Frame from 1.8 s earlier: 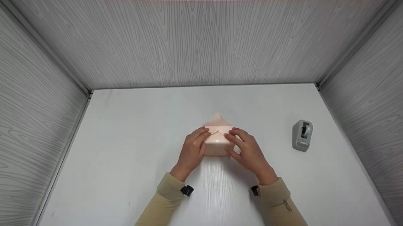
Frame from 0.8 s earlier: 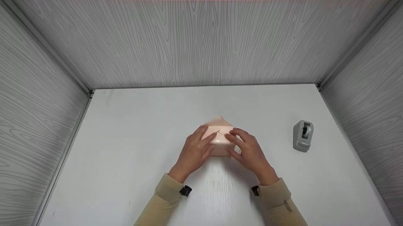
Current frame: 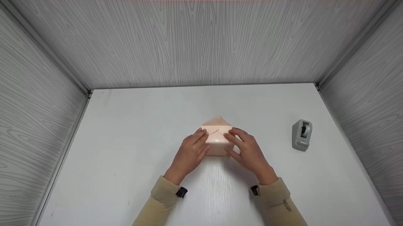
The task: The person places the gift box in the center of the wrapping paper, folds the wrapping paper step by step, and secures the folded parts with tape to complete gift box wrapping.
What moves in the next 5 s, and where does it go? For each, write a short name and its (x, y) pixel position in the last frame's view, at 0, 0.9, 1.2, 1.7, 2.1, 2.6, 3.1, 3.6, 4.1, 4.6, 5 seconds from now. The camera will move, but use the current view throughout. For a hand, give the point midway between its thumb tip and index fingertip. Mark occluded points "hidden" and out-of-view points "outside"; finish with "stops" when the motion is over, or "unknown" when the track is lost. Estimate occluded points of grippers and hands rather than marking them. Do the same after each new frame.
left hand: (206, 137) (215, 135) (217, 134) (210, 138) (201, 130) (201, 125) (202, 124) (208, 121) (213, 121) (214, 131) (213, 139)

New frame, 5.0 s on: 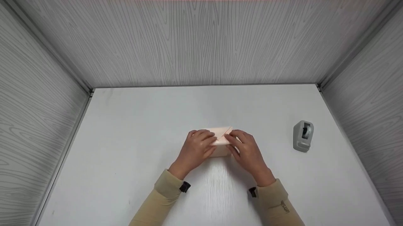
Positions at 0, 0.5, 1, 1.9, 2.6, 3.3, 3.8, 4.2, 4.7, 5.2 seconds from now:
right hand: (223, 138) (224, 136) (223, 130) (223, 131) (252, 131) (308, 134) (305, 138) (305, 138) stops

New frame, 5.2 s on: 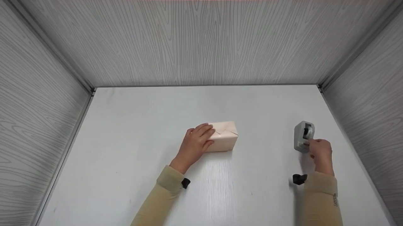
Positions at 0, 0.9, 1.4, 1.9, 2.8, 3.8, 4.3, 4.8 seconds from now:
piece of clear tape: (308, 140) (307, 145) (307, 146) (305, 149) (291, 146) (224, 138) (220, 135) (220, 135)
right hand: (309, 138) (304, 147) (302, 149) (304, 150) (290, 148) (223, 146) (218, 140) (218, 140)

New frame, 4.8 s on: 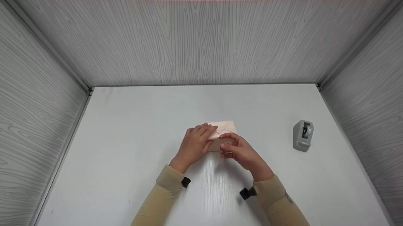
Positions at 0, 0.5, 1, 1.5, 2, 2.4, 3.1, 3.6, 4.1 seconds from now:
gift box wrapped in pale pink paper: (219, 136) (219, 136) (218, 136) (218, 136) (218, 136) (218, 136) (218, 140) (219, 147) (217, 146)
left hand: (212, 131) (213, 132) (213, 132) (214, 132) (211, 132) (204, 132) (201, 134) stops
right hand: (217, 139) (217, 141) (216, 141) (216, 139) (226, 142) (235, 137) (230, 138) (228, 140) (226, 139)

